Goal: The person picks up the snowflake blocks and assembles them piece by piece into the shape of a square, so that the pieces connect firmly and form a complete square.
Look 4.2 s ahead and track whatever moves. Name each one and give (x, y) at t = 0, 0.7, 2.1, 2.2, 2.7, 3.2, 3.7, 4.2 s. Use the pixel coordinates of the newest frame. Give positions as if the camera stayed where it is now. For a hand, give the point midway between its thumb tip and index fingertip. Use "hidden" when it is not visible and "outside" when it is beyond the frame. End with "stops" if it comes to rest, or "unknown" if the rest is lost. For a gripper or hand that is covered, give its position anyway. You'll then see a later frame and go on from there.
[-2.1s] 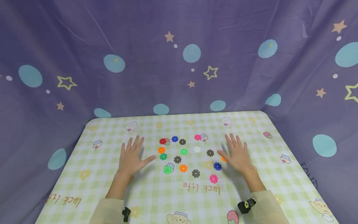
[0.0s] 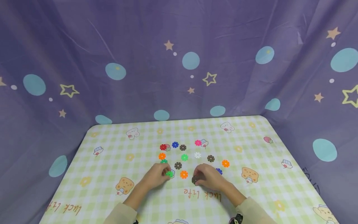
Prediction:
light green snowflake block: (169, 174) (177, 173) (181, 169) (181, 168) (174, 166) (168, 165) stops
brown snowflake block: (195, 180) (188, 174) (186, 167) (186, 167) (180, 164) (173, 163) (174, 165) (175, 166)
left hand: (167, 176) (173, 171) (177, 167) (177, 167) (170, 164) (163, 164) (164, 165) (165, 166)
right hand: (190, 181) (185, 174) (183, 168) (182, 167) (183, 167) (178, 175) (180, 177) (183, 173)

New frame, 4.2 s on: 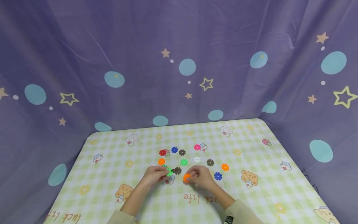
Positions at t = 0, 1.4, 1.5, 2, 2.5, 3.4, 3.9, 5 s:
light green snowflake block: (169, 172) (176, 174) (177, 173) (175, 169) (170, 170) (171, 175) (172, 177) (174, 175)
brown snowflake block: (175, 170) (182, 174) (182, 173) (180, 168) (176, 168) (177, 174) (178, 176) (179, 175)
orange snowflake block: (187, 178) (187, 175) (187, 174) (186, 168) (181, 168) (182, 173) (184, 176) (185, 175)
pink snowflake block: hidden hidden hidden (214, 189) (214, 189) (210, 183) (200, 178) (192, 174)
left hand: (165, 171) (171, 171) (172, 171) (170, 168) (166, 168) (166, 173) (168, 175) (170, 174)
right hand: (183, 177) (182, 172) (183, 172) (190, 166) (205, 186) (203, 184) (194, 178) (187, 174)

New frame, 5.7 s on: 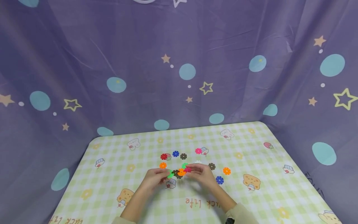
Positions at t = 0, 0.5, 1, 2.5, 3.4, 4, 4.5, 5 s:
light green snowflake block: (171, 174) (162, 171) (162, 172) (166, 174) (167, 174) (167, 170) (170, 161) (179, 153)
brown snowflake block: (176, 172) (167, 169) (167, 170) (171, 173) (172, 174) (171, 171) (174, 165) (180, 158)
orange snowflake block: (181, 172) (173, 169) (172, 169) (177, 173) (177, 174) (177, 174) (178, 170) (181, 164)
pink snowflake block: (187, 170) (178, 167) (178, 168) (183, 171) (184, 173) (182, 175) (182, 175) (182, 170)
brown snowflake block: (179, 175) (179, 174) (180, 177) (190, 171) (190, 174) (187, 178) (185, 180) (183, 175)
left hand: (166, 172) (157, 169) (157, 169) (161, 173) (162, 173) (163, 166) (163, 164) (176, 175)
right hand: (182, 171) (175, 176) (175, 177) (186, 170) (185, 172) (184, 175) stops

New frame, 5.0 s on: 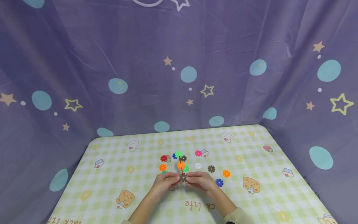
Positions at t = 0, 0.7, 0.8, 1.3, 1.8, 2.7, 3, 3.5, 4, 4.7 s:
light green snowflake block: (179, 155) (175, 156) (174, 156) (172, 152) (173, 154) (172, 152) (174, 153) (178, 154) (180, 155) (183, 157)
brown snowflake block: (180, 160) (176, 161) (175, 161) (172, 157) (173, 158) (172, 157) (174, 157) (177, 158) (180, 160) (182, 161)
orange snowflake block: (181, 166) (177, 166) (176, 165) (172, 162) (173, 163) (172, 161) (174, 161) (177, 163) (180, 163) (182, 165)
pink snowflake block: (182, 172) (177, 172) (176, 172) (172, 168) (173, 168) (172, 166) (175, 166) (177, 168) (180, 169) (182, 170)
brown snowflake block: (183, 177) (178, 178) (177, 177) (174, 173) (174, 173) (174, 171) (176, 172) (178, 173) (180, 174) (182, 176)
blue snowflake block: (219, 183) (219, 183) (219, 183) (219, 183) (218, 182) (212, 179) (209, 178) (200, 176) (192, 176) (187, 174)
left hand: (176, 177) (173, 178) (172, 177) (168, 173) (168, 172) (167, 171) (169, 171) (172, 172) (174, 173) (176, 174)
right hand: (182, 177) (187, 176) (192, 175) (214, 173) (214, 181) (209, 177) (206, 175) (196, 174) (188, 174) (184, 174)

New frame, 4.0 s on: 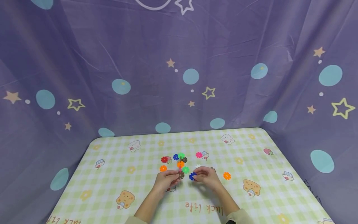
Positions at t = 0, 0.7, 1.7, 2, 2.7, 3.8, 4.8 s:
light green snowflake block: (181, 156) (184, 159) (175, 153) (173, 153) (173, 153) (176, 156) (177, 157)
brown snowflake block: (181, 161) (183, 162) (175, 157) (174, 157) (173, 158) (176, 160) (177, 161)
orange snowflake block: (181, 164) (183, 166) (175, 162) (174, 161) (173, 162) (176, 164) (177, 165)
pink snowflake block: (181, 170) (183, 171) (175, 167) (174, 166) (173, 167) (176, 169) (177, 170)
brown snowflake block: (181, 175) (183, 177) (177, 173) (175, 172) (174, 173) (176, 175) (178, 176)
blue snowflake block: (192, 177) (188, 175) (182, 171) (180, 171) (180, 171) (182, 174) (183, 175)
orange snowflake block: (227, 175) (227, 175) (227, 175) (227, 175) (227, 177) (204, 179) (190, 175)
right hand: (189, 175) (185, 175) (206, 169) (221, 173) (222, 178) (200, 178) (186, 174)

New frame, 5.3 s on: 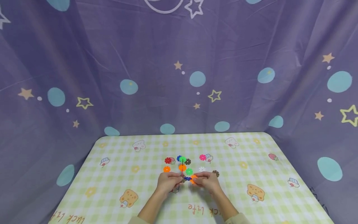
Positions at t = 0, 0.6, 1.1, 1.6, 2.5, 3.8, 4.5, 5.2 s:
brown snowflake block: (216, 173) (216, 173) (216, 174) (216, 174) (209, 178) (199, 176) stops
right hand: (190, 178) (197, 172) (211, 171) (210, 173) (204, 177) (196, 175) stops

